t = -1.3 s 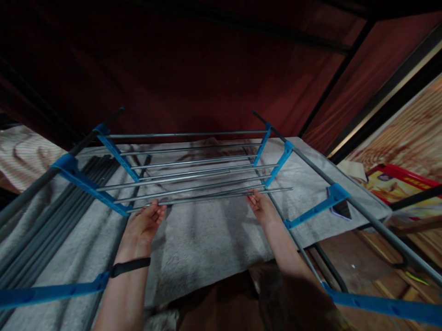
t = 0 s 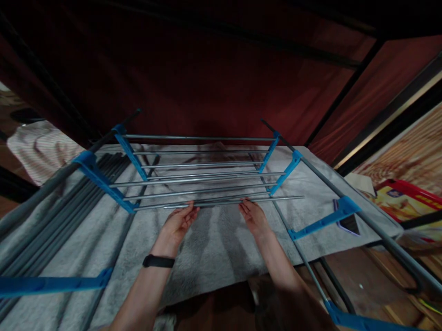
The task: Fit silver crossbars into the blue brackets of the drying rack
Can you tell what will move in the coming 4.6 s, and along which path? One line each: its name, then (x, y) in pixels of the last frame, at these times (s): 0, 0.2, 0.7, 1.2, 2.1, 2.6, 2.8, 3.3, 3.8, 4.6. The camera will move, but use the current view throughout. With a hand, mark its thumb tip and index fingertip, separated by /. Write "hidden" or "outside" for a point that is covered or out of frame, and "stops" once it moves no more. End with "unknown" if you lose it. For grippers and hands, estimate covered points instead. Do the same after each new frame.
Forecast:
silver metal crossbar: (233, 202) (237, 203) (239, 202) (247, 201) (248, 201) (239, 204) (237, 204) (237, 204) (235, 204) (226, 206)
left hand: (193, 208)/(193, 204) (196, 208)/(194, 205) (197, 205)/(194, 205) (183, 203)/(179, 201) (199, 211)/(203, 207) (208, 217)/(216, 208) (208, 218)/(217, 208) (206, 216)/(215, 208) (209, 215)/(215, 208) (207, 215)/(210, 208)
right hand: (244, 202)/(248, 200) (244, 202)/(247, 201) (242, 202)/(246, 201) (247, 201)/(251, 200) (250, 199)/(253, 200) (244, 202)/(247, 201) (244, 201)/(246, 201) (251, 200)/(252, 200) (250, 200)/(251, 199) (253, 198)/(255, 198)

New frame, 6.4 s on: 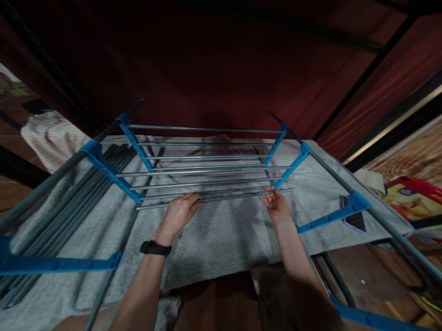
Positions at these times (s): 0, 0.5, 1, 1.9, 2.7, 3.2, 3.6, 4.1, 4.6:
silver metal crossbar: (216, 199) (217, 199) (219, 198) (219, 196) (219, 196) (217, 195) (207, 197) stops
left hand: (200, 204)/(202, 200) (196, 205)/(199, 199) (189, 203)/(192, 200) (162, 200)/(159, 196) (155, 196)/(151, 193) (150, 197)/(143, 193) (140, 196)/(130, 194) (139, 190)/(142, 191) (139, 188)/(146, 192)
right hand: (274, 190)/(274, 189) (283, 192)/(282, 190) (285, 192)/(284, 192) (286, 191)/(284, 193) (287, 193)/(287, 194) (285, 194)/(285, 193) stops

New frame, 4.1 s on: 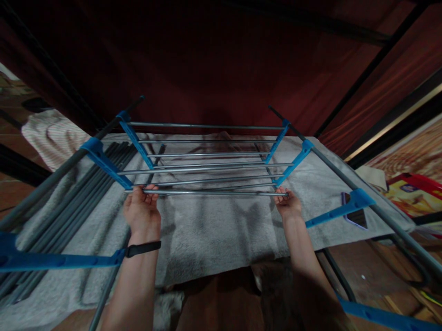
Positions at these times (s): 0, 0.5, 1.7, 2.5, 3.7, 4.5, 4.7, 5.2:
silver metal crossbar: (207, 194) (208, 194) (232, 191) (220, 189) (215, 187) (218, 186) (219, 187) (230, 186)
left hand: (141, 188)/(144, 188) (140, 186)/(148, 189) (165, 182)/(171, 186) (184, 185)/(182, 183) (184, 183)/(182, 183) (187, 183)/(186, 185) (188, 183)/(187, 185) (179, 182)/(181, 180)
right hand: (287, 194)/(288, 191) (287, 194)/(289, 192) (276, 190)/(278, 188) (266, 190)/(269, 187) (263, 188)/(266, 187) (260, 188)/(263, 187) (259, 188)/(262, 187) (264, 187)/(267, 187)

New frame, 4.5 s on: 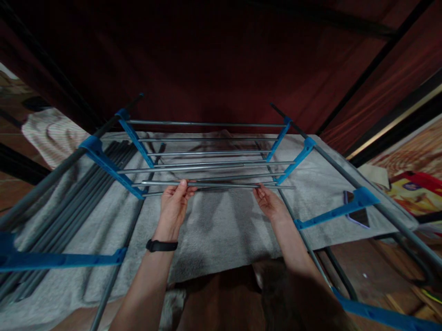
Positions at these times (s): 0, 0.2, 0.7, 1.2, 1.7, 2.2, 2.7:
silver metal crossbar: (218, 185) (220, 186) (231, 184) (230, 185) (230, 186) (241, 186) (241, 186)
left hand: (187, 182)/(186, 184) (188, 182)/(187, 184) (180, 180)/(181, 179) (181, 180)/(181, 183) (187, 181)/(184, 187) (169, 178)/(179, 179) (172, 178)/(179, 180)

